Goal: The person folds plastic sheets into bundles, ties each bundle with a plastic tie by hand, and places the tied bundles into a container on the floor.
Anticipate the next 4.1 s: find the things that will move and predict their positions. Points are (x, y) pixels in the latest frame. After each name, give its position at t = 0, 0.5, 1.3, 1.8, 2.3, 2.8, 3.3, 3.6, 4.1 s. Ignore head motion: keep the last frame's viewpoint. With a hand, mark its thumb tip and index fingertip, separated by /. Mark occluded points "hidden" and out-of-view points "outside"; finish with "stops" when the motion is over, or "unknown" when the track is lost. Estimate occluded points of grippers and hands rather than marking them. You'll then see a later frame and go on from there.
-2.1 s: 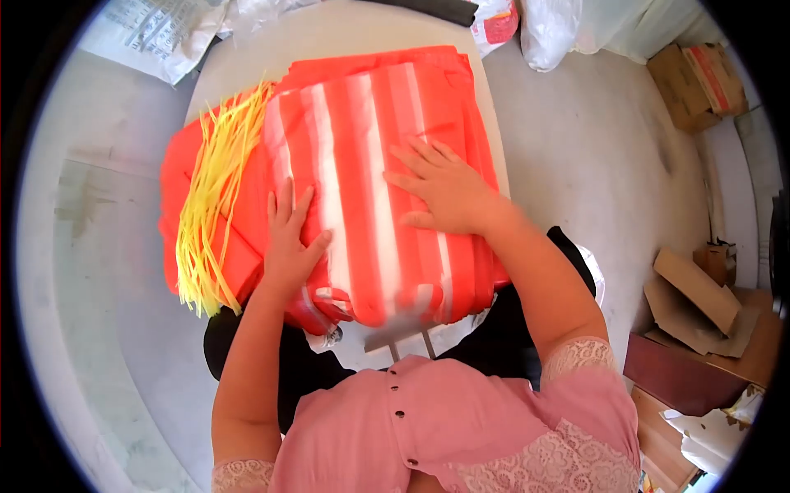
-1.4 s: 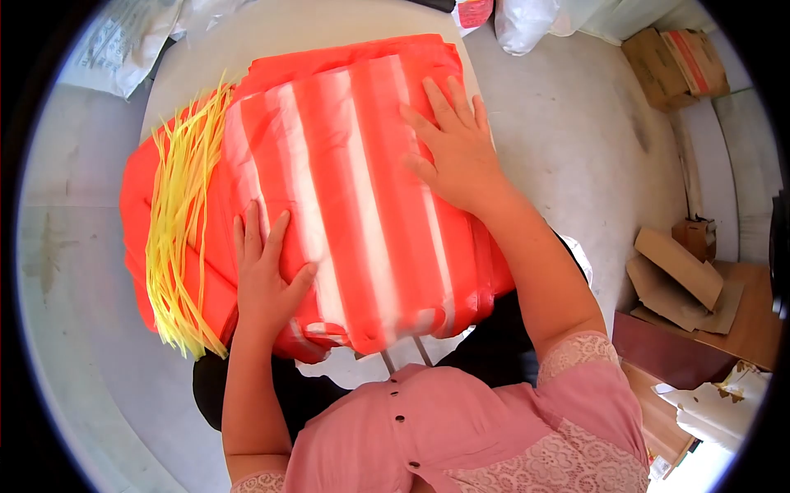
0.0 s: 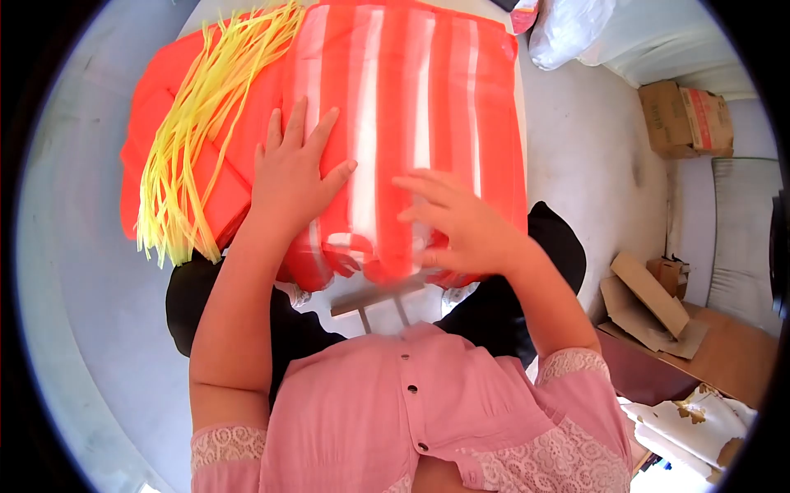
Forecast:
red and white striped plastic sheet: (393, 126) (394, 132) (397, 129) (394, 124) (393, 134) (389, 143) (387, 139) (390, 126) (391, 130)
left hand: (343, 163)/(328, 110) (364, 228)/(375, 182) (302, 169)/(315, 155) (264, 175)/(275, 153) (294, 253)/(276, 185) (290, 257)/(282, 194) (275, 218)/(299, 209) (300, 215)/(302, 214) (316, 206)/(290, 206)
right hand: (419, 249)/(407, 219) (416, 250)/(416, 242) (408, 222)/(402, 210) (415, 218)/(409, 207) (399, 244)/(395, 227) (316, 303)/(292, 310) (308, 302)/(290, 303) (382, 228)/(388, 191) (406, 220)/(409, 196)

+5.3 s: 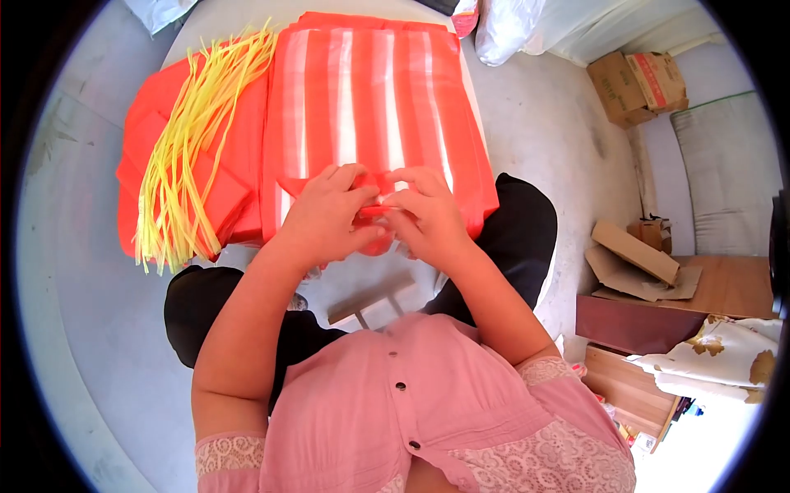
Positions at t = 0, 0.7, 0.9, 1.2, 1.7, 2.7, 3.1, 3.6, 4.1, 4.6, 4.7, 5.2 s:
red and white striped plastic sheet: (365, 126) (380, 122) (380, 121) (381, 123) (381, 129) (369, 126) (369, 127) (371, 126) stops
left hand: (364, 217)/(373, 192) (359, 198)/(367, 187) (358, 198)/(368, 186) (353, 209)/(371, 189) (354, 215)/(376, 195) (358, 226)/(381, 204) (359, 223)/(379, 198) (361, 215)/(374, 204) (372, 189)/(365, 181) (368, 188)/(366, 179) (365, 196)/(366, 181) (351, 199)/(361, 177)
right hand: (392, 213)/(388, 201) (479, 163)/(480, 146) (479, 155)/(478, 138) (468, 180)/(477, 154) (464, 248)/(479, 208) (407, 176)/(387, 157) (390, 180)/(382, 154) (382, 185)/(378, 163) (395, 165)/(381, 155) (397, 212)/(388, 192) (399, 210)/(389, 190) (402, 201)/(386, 179)

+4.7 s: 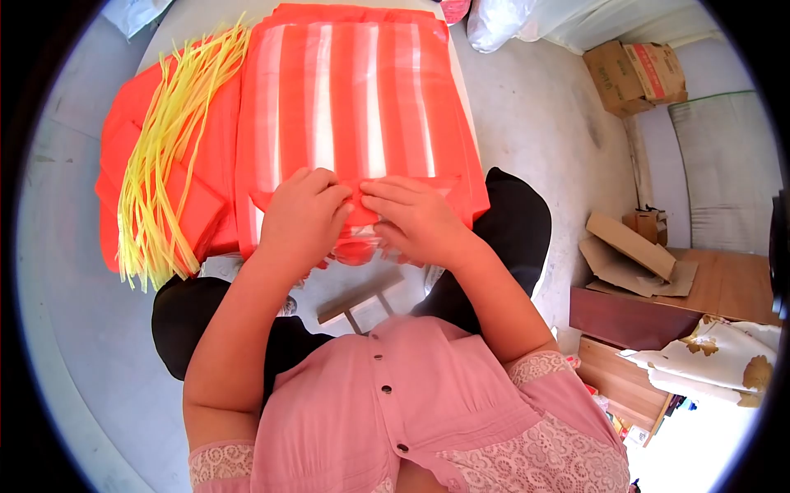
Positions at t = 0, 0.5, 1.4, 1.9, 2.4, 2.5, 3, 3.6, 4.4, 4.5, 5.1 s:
red and white striped plastic sheet: (352, 127) (346, 124) (344, 141) (344, 139) (349, 137) (349, 136) (353, 158) (358, 166) (363, 157) (363, 159) (361, 166)
left hand: (342, 208)/(343, 191) (328, 212)/(338, 189) (267, 202)/(259, 196) (264, 195)/(254, 196) (262, 223)/(273, 185) (260, 221)/(273, 181) (255, 213)/(261, 194) (257, 162)/(258, 167) (323, 197)/(323, 157) (318, 186)/(320, 149) (326, 169)/(314, 165)
right hand: (380, 222)/(368, 201) (383, 212)/(365, 189) (386, 162)/(397, 163) (415, 188)/(407, 170) (438, 193)/(415, 169) (439, 191)/(417, 168) (461, 196)/(458, 189) (451, 169)/(449, 153) (447, 136)/(456, 116) (445, 136)/(453, 116) (453, 138)/(457, 124)

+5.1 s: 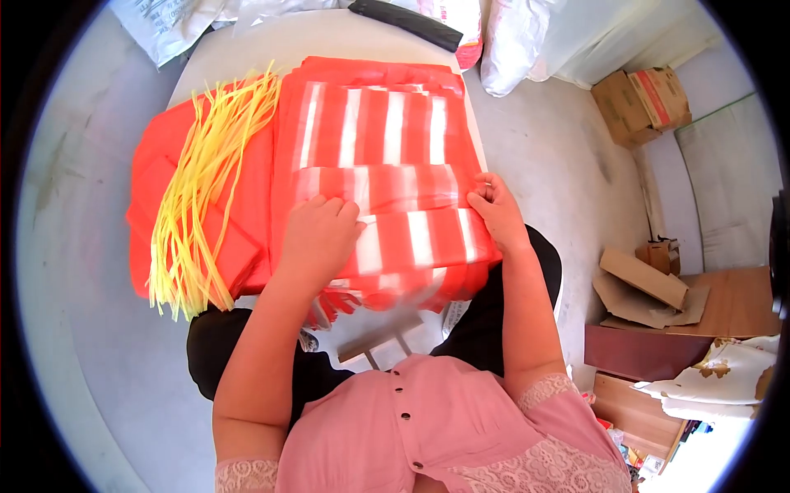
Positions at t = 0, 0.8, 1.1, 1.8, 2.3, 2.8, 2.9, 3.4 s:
red and white striped plastic sheet: (388, 222) (389, 220) (390, 221) (383, 221) (380, 234) (387, 242) (387, 247) (386, 223)
left hand: (357, 225)/(346, 221) (362, 228)/(349, 226) (360, 228)/(347, 226) (317, 274)/(329, 235) (301, 276)/(321, 253) (308, 283)/(320, 257) (306, 280)/(314, 257) (304, 228)/(294, 214)
right hand: (470, 194)/(473, 180) (474, 194)/(476, 184) (473, 196)/(477, 187) (451, 264)/(432, 225) (468, 265)/(447, 231) (485, 257)/(468, 240) (486, 252)/(474, 238) (472, 207)/(469, 190)

